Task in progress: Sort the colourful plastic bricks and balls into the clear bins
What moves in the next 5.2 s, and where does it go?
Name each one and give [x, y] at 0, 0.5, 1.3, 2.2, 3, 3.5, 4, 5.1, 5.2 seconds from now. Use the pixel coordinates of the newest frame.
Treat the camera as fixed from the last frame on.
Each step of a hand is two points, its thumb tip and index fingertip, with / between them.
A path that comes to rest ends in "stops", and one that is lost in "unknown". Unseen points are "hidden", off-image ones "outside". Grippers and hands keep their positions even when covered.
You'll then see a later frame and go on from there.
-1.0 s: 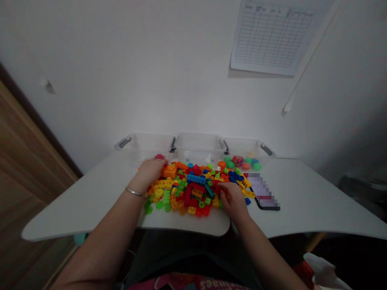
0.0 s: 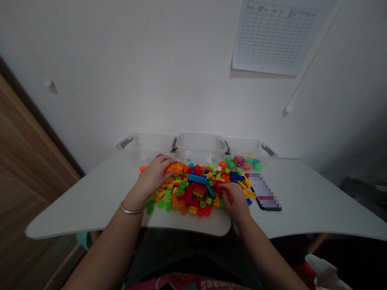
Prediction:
large orange brick: [174, 169] [178, 158] [190, 142] [194, 154] stops
narrow orange toy piece: [183, 167] [183, 167] [183, 167] [183, 167] [183, 167] [182, 171] [180, 170] [159, 144] [155, 139]
left hand: [172, 171]/[177, 161] [170, 159]/[171, 158] [184, 145]/[185, 138] [182, 157]/[185, 147] [176, 172]/[177, 165] [179, 173]/[178, 169] [177, 172]/[175, 169] [153, 143]/[158, 152] [150, 140]/[154, 147]

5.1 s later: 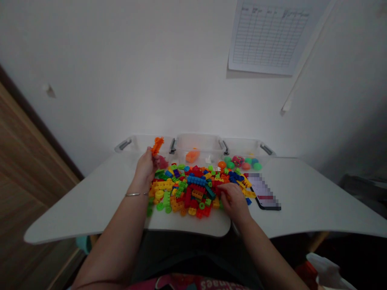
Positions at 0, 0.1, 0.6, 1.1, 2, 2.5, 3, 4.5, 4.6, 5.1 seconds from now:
narrow orange toy piece: [157, 146] [152, 141] [162, 149] [166, 160] stops
blue wheeled brick: [196, 180] [196, 180] [196, 180] [196, 180] [196, 180] [198, 181] [197, 180] [175, 150] [172, 145] [159, 145]
left hand: [151, 145]/[156, 154] [148, 142]/[153, 149] [157, 148]/[157, 149] [175, 166]/[176, 164] [188, 181]/[189, 173] [188, 180]/[195, 174] [188, 180]/[192, 176] [172, 155]/[173, 159] [170, 153]/[171, 155] [156, 149]/[153, 144]

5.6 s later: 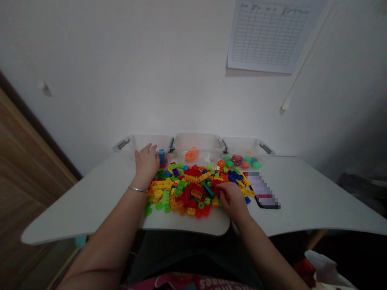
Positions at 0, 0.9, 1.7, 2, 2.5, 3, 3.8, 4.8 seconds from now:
red toy piece with prongs: [193, 172] [193, 172] [193, 172] [191, 171] [190, 172] [190, 170] [163, 144] hidden
left hand: [157, 154]/[156, 146] [183, 177]/[188, 172] [183, 177]/[187, 175] [183, 177]/[184, 177] [181, 176]/[182, 177] [189, 177]/[189, 170] [171, 154]/[166, 149] [164, 160]/[159, 149]

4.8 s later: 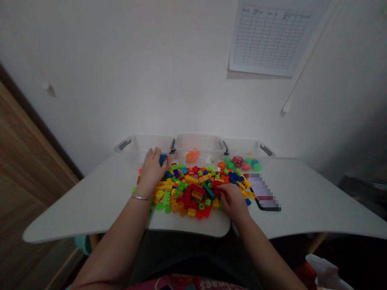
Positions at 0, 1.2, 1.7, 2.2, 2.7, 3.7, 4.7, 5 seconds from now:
flat red brick: [198, 188] [198, 189] [198, 186] [187, 163] [152, 148] [148, 156] stops
left hand: [166, 161]/[161, 150] [192, 188]/[194, 185] [192, 185]/[192, 184] [179, 166]/[178, 166] [152, 151]/[153, 148] [169, 171]/[170, 161] [176, 197]/[177, 194] [176, 196]/[177, 194]

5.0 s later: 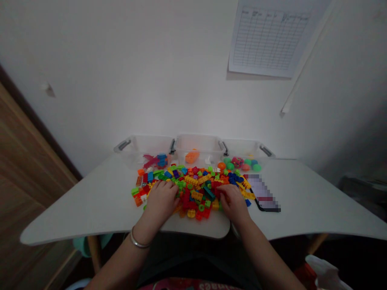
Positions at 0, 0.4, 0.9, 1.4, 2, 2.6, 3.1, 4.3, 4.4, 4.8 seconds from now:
green brick with yellow wheels: [180, 185] [180, 181] [175, 167] [167, 160] [158, 151] [154, 156] [151, 162] stops
long red brick: [186, 198] [186, 198] [186, 198] [186, 198] [186, 198] [186, 198] [186, 198] [185, 190] stops
left hand: [176, 197]/[177, 195] [175, 190]/[175, 190] [170, 173]/[168, 175] [160, 165]/[160, 165] [152, 152]/[152, 154] [159, 159]/[159, 156] [183, 178]/[185, 175] [179, 195]/[178, 190] stops

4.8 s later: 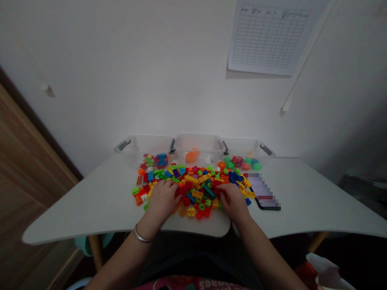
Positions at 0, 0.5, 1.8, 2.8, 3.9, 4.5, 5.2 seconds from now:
long red brick: [183, 189] [180, 175] [154, 160] stops
small red toy piece: hidden hidden hidden hidden [200, 195] [204, 189] [242, 149]
left hand: [180, 195]/[178, 191] [177, 180]/[176, 175] [162, 162]/[159, 160] [185, 204]/[189, 196] [197, 199]/[197, 195] [198, 206]/[203, 187] [192, 202]/[196, 191]
right hand: [223, 193]/[216, 190] [223, 193]/[216, 190] [223, 193]/[217, 190] [223, 193]/[216, 190] [204, 199]/[200, 193] [207, 192]/[202, 186] [240, 150]/[242, 149]

